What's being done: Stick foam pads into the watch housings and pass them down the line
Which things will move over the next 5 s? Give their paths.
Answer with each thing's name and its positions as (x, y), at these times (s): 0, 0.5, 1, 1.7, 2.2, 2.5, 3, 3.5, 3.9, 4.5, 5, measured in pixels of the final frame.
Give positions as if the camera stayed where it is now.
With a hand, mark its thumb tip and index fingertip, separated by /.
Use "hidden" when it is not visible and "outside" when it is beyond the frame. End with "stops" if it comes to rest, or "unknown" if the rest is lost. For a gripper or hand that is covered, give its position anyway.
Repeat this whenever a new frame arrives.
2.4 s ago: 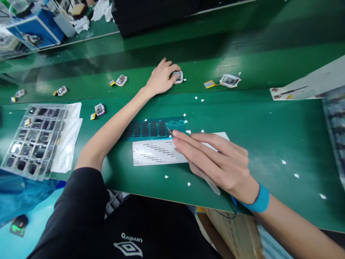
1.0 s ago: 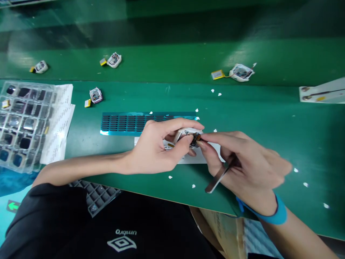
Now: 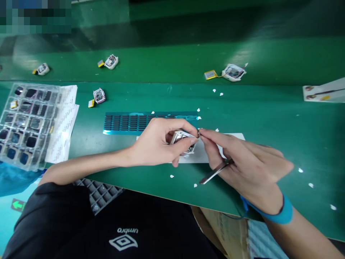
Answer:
metal tweezers: (217, 171) (211, 158) (193, 165) (232, 143) (220, 138) (212, 141) (256, 122) (250, 132) (243, 131) (245, 137) (238, 121)
white watch housing with yellow battery: (184, 142) (183, 135) (186, 138) (181, 146) (182, 146) (181, 146) (183, 138) (188, 146) (187, 145) (185, 144) (181, 124)
left hand: (197, 141)/(197, 143) (187, 136)/(189, 130) (185, 138)/(192, 132) (187, 146)/(189, 142) (180, 148)/(183, 147) (180, 147)/(182, 148) (188, 137)/(189, 136) (191, 156)/(204, 140) (190, 156)/(204, 142) (188, 144)/(200, 141) (180, 123)/(184, 125)
right hand: (204, 138)/(196, 132) (208, 132)/(192, 125) (195, 140)/(188, 127) (203, 136)/(193, 145) (198, 135)/(193, 152) (192, 143)/(188, 159) (227, 117)/(220, 130) (218, 128)/(208, 139) (212, 125)/(204, 140) (210, 131)/(200, 139) (207, 121)/(202, 130)

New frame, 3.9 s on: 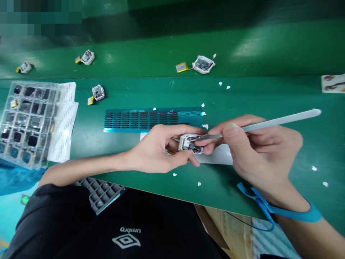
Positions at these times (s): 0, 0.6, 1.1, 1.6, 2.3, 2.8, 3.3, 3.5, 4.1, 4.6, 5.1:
metal tweezers: (256, 127) (258, 133) (247, 116) (233, 120) (271, 140) (226, 170) (226, 171) (227, 170) (226, 170) (233, 164) (224, 172)
white watch housing with yellow battery: (191, 143) (188, 141) (185, 120) (185, 130) (160, 86) (175, 107) (173, 109) (173, 110) (178, 111) (168, 86) (144, 79)
left hand: (195, 155)/(210, 140) (192, 142)/(205, 139) (183, 119)/(187, 121) (179, 132)/(185, 130) (163, 94)/(169, 95) (179, 110)/(173, 116) (191, 112)/(172, 119) (196, 112)/(172, 120) (183, 114)/(181, 103) (168, 89)/(168, 76) (146, 69)/(148, 62)
right hand: (219, 121)/(209, 137) (216, 128)/(206, 136) (212, 117)/(206, 126) (204, 123)/(195, 127) (225, 120)/(228, 102) (205, 144)/(186, 133) (204, 143)/(185, 134) (207, 145)/(186, 134) (198, 142)/(187, 130) (203, 142)/(188, 130) (198, 144)/(183, 139)

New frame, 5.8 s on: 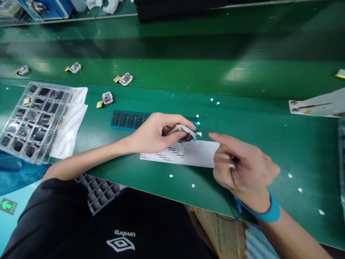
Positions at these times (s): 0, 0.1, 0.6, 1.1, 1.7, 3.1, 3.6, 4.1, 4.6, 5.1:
metal tweezers: (233, 163) (219, 161) (220, 159) (219, 156) (217, 152) hidden (200, 166) (218, 146) (243, 139) (217, 133)
white watch housing with yellow battery: (184, 134) (186, 140) (188, 140) (185, 140) (186, 139) (185, 144) (183, 143) (183, 144) (177, 148) (176, 148)
left hand: (188, 133)/(196, 132) (189, 140)/(199, 140) (193, 140)/(196, 138) (190, 141)/(194, 140) (189, 143)/(191, 137) (191, 148)/(188, 140) (190, 148)/(183, 141) (186, 144)/(184, 142) (179, 150)/(179, 151) (170, 148)/(172, 145)
right hand: (216, 143)/(205, 131) (197, 143)/(194, 138) (192, 143)/(195, 141) (192, 143)/(194, 144) (200, 140)/(195, 137) (210, 140)/(193, 132) (200, 150)/(191, 133) (190, 142)/(188, 140) (237, 125)/(206, 146) (195, 130)/(195, 148)

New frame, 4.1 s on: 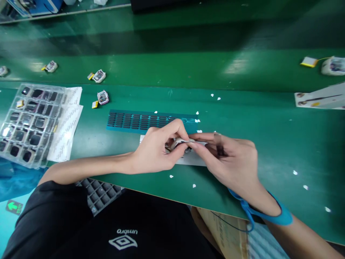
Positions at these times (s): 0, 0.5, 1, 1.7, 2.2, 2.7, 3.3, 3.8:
metal tweezers: (219, 146) (247, 139) (218, 132) (212, 130) (241, 123) (249, 131) (253, 135) (229, 130)
white watch housing with yellow battery: (182, 146) (176, 149) (175, 148) (171, 145) (183, 142) (193, 145) (191, 145) (177, 99)
left hand: (185, 145)/(184, 143) (178, 150)/(178, 151) (170, 148)/(172, 144) (171, 146)/(173, 146) (183, 145)/(192, 139) (198, 157)/(204, 137) (196, 153)/(201, 140) (177, 94)/(183, 96)
right hand: (190, 142)/(188, 140) (240, 125)/(207, 146) (195, 129)/(196, 148) (195, 130)/(193, 144) (225, 116)/(214, 130) (229, 125)/(218, 135) (225, 128)/(212, 138) (205, 127)/(199, 128)

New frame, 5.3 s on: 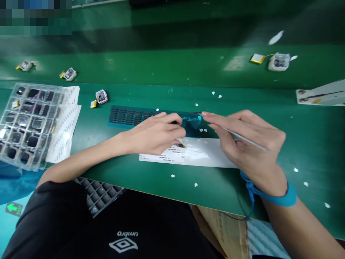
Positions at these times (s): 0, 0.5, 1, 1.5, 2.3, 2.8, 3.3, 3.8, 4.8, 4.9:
metal tweezers: (234, 133) (250, 160) (219, 176) (220, 176) (221, 176) (223, 190) (212, 193) (215, 189) (192, 154) (188, 157)
white watch housing with yellow battery: (180, 142) (185, 117) (180, 118) (181, 118) (185, 121) (145, 71) (109, 66) stops
white watch housing with yellow battery: (279, 62) (279, 62) (279, 62) (279, 62) (279, 62) (279, 62) (279, 62) (291, 79) (176, 141) (176, 142)
left hand: (180, 143)/(179, 144) (183, 116)/(182, 119) (186, 122)/(169, 124) (184, 121)/(169, 124) (186, 124)/(184, 109) (152, 76)/(147, 62) (223, 52)/(226, 42) (244, 77)/(241, 74) (178, 143)/(196, 135) (177, 143)/(196, 135)
right hand: (212, 124)/(204, 113) (218, 137)/(216, 127) (197, 148)/(183, 139) (199, 151)/(181, 143) (198, 149)/(191, 137) (195, 155)/(190, 150) (185, 161)/(183, 154) (193, 159)/(190, 155) (197, 143)/(186, 142) (197, 143)/(184, 140)

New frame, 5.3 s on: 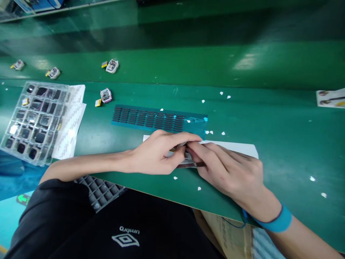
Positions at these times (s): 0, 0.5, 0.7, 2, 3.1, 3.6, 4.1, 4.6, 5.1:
metal tweezers: (194, 165) (203, 175) (208, 173) (199, 175) (202, 181) (203, 172) (198, 174) (213, 179) (224, 169)
white watch housing with yellow battery: (181, 149) (186, 145) (186, 146) (184, 143) (184, 154) (183, 151) (184, 149) (185, 149) (187, 153)
left hand: (180, 148)/(201, 141) (187, 143)/(199, 144) (192, 143)/(197, 143) (188, 144)/(190, 141) (192, 157)/(191, 154) (189, 152)/(188, 143) (187, 150)/(187, 149) (190, 147)/(189, 150) (193, 155)/(191, 151)
right hand: (207, 148)/(190, 146) (200, 150)/(198, 155) (203, 149)/(197, 146) (200, 153)/(192, 146) (207, 156)/(192, 141) (208, 152)/(197, 135) (200, 151)/(189, 134) (199, 150)/(187, 135) (202, 147)/(197, 149)

